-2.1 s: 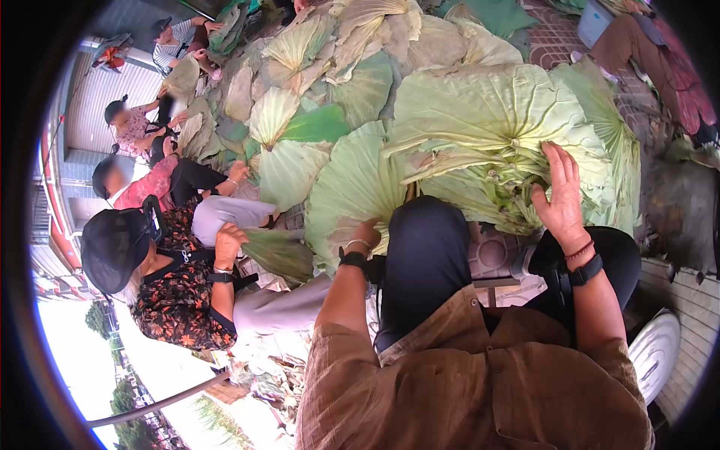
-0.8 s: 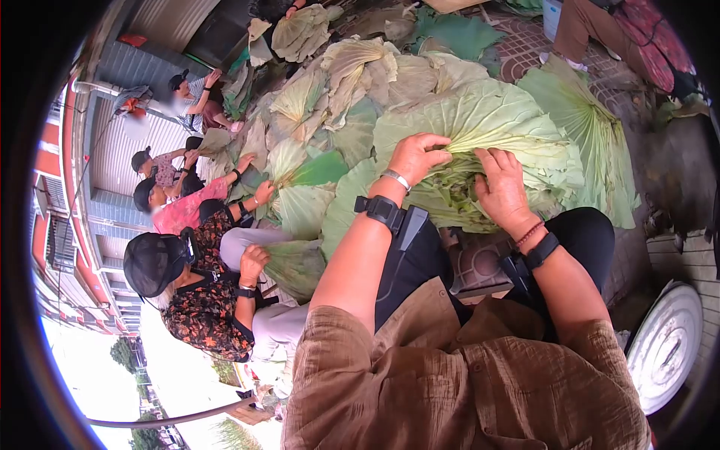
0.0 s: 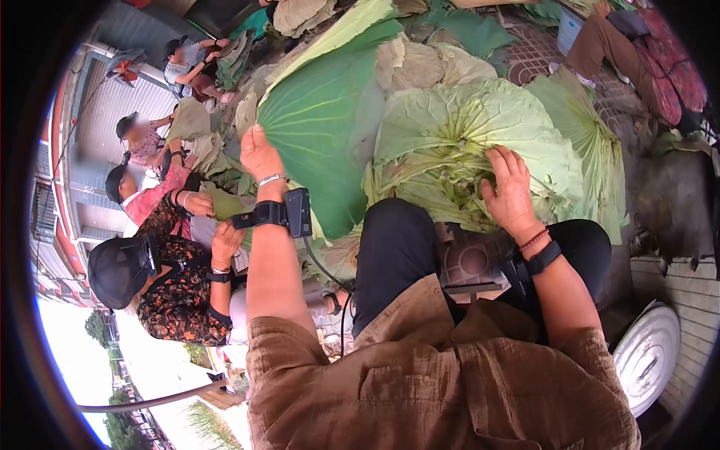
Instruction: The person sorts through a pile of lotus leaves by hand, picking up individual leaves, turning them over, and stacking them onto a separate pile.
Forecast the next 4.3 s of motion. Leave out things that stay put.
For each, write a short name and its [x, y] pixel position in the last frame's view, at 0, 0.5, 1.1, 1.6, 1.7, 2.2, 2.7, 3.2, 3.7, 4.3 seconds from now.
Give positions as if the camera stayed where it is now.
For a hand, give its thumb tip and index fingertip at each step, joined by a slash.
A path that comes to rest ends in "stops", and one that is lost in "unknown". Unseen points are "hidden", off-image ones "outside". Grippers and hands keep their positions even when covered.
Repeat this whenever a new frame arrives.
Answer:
large green lotus leaf: [324, 112] [324, 146] [336, 185] [376, 183] [376, 183] [376, 183] [376, 183] [376, 183] [376, 183] hidden
green lotus leaf with tan patch: [472, 121] [472, 121] [472, 121] [472, 121] [472, 121] [494, 122] [419, 57] [306, 113] [296, 141] [350, 201]
left hand: [256, 125]/[260, 124] [326, 185]/[322, 180] [366, 232]/[365, 231] [354, 178]/[352, 173] [373, 153]/[372, 146] [481, 142]/[477, 130] [395, 91]/[397, 94] [248, 138]/[263, 130] [300, 175]/[298, 180] [357, 234]/[347, 228]

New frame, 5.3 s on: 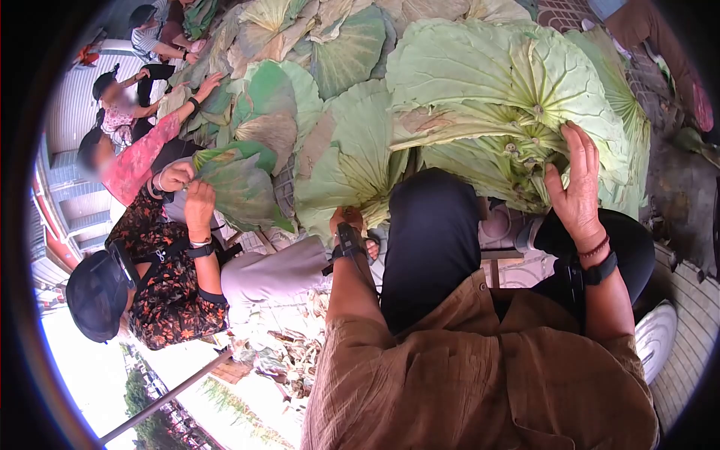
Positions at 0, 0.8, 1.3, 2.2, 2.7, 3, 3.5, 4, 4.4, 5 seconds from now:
green lotus leaf with tan patch: [347, 157] [383, 140] [383, 140] [383, 140] hidden hidden hidden hidden hidden hidden
pale green lotus leaf: [501, 77] [501, 77] [510, 60] [280, 79] [352, 158] [377, 151] stops
bright green wrinkled lotus leaf: hidden hidden hidden [527, 70] [527, 70] [527, 70] [540, 71] [549, 76] [528, 52] [539, 74]
left hand: [335, 205]/[340, 202] [463, 108]/[460, 87] [533, 108]/[541, 91] [242, 120]/[234, 116] [379, 191]/[374, 188] [361, 150]/[358, 142] [568, 137]/[567, 101] [565, 123]/[557, 104] [519, 51]/[509, 60] [555, 125]/[551, 103]

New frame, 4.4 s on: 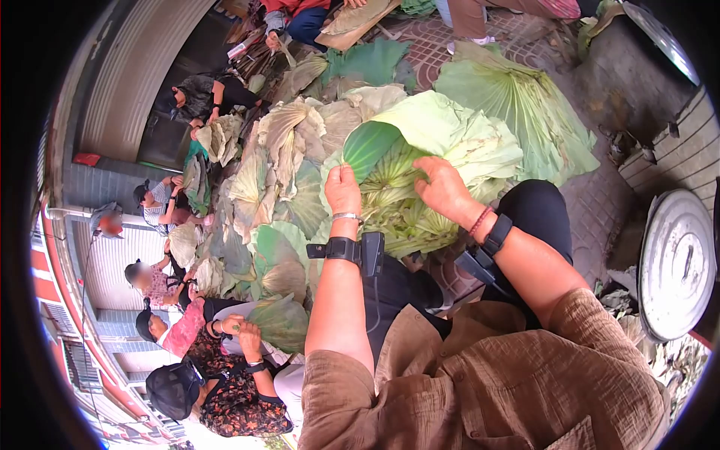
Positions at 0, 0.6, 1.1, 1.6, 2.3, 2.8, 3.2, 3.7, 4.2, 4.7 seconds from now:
bright green wrinkled lotus leaf: [399, 129] [407, 141] [387, 147] [393, 146] [272, 226] [298, 264] [324, 275] [330, 274] [317, 278] [313, 266]
left hand: [345, 164]/[349, 171] [390, 187]/[383, 175] [386, 182]/[381, 178] [375, 181]/[371, 175] [237, 243]/[241, 243] [316, 276]/[314, 274] [351, 290]/[338, 280] [348, 282]/[349, 282] [361, 262]/[358, 259] [305, 251]/[307, 249]
right hand: [419, 181]/[416, 164] [413, 204]/[405, 179] [412, 206]/[402, 173] [406, 211]/[401, 175] [405, 206]/[398, 172] [401, 206]/[391, 173] [401, 205]/[390, 173] [399, 206]/[393, 172] stops

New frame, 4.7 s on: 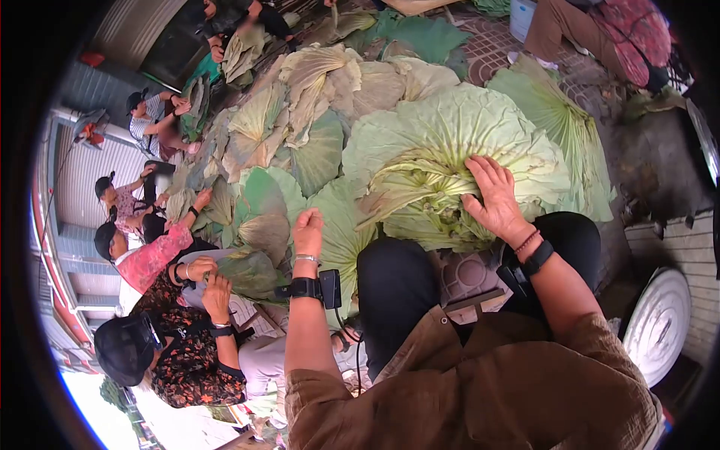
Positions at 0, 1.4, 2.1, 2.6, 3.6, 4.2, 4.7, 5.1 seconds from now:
pale green lotus leaf: [461, 129] [445, 112] [258, 185] [329, 240] [330, 254] stops
left hand: [317, 213]/[318, 210] [403, 131]/[401, 134] [220, 233]/[224, 228] [360, 265]/[356, 266] outside/[80, 307] unknown

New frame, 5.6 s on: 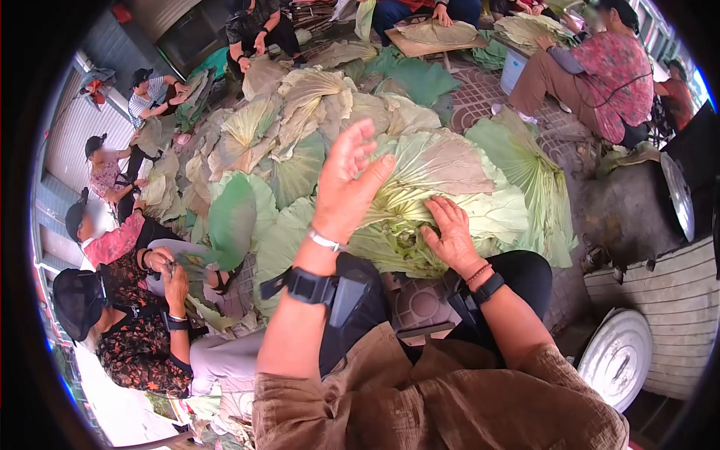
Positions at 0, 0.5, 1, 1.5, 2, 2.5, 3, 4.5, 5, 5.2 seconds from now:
green lotus leaf with pinkish-brown patch: [422, 169] [422, 169] [422, 169] [422, 169] [422, 169] [422, 169] [422, 169] [406, 169] [332, 164] [252, 170]

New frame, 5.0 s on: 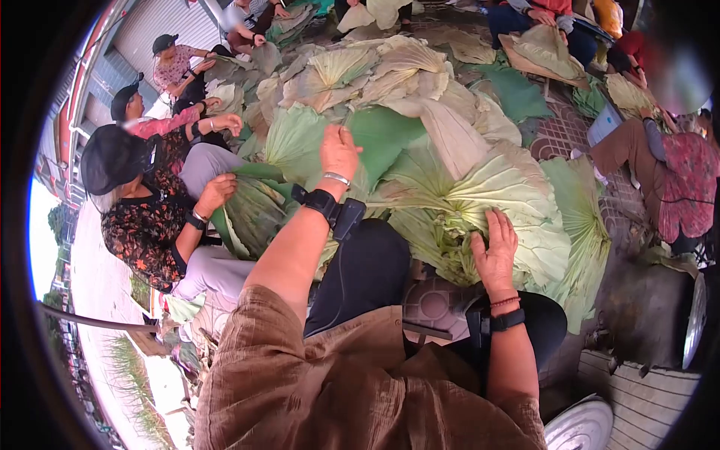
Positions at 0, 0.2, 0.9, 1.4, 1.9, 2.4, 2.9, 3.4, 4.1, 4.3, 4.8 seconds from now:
green lotus leaf with pinkish-brown patch: [411, 135] [331, 109] [332, 212] [326, 201] [326, 201] [326, 201] [326, 201] hidden hidden hidden hidden
pale green lotus leaf with brown edge: [489, 197] [489, 197] [489, 197] [489, 197] [476, 169] [484, 172] [384, 122] [329, 185] [335, 198] [340, 186] [340, 186]
left hand: [346, 126]/[346, 131] [279, 125]/[278, 129] [346, 235]/[345, 235] [375, 184]/[374, 178] [440, 211]/[452, 187] [440, 199]/[445, 185] [323, 104]/[324, 102] [334, 209]/[331, 201] [350, 231]/[348, 228] [359, 190]/[358, 184] [459, 220]/[473, 200]

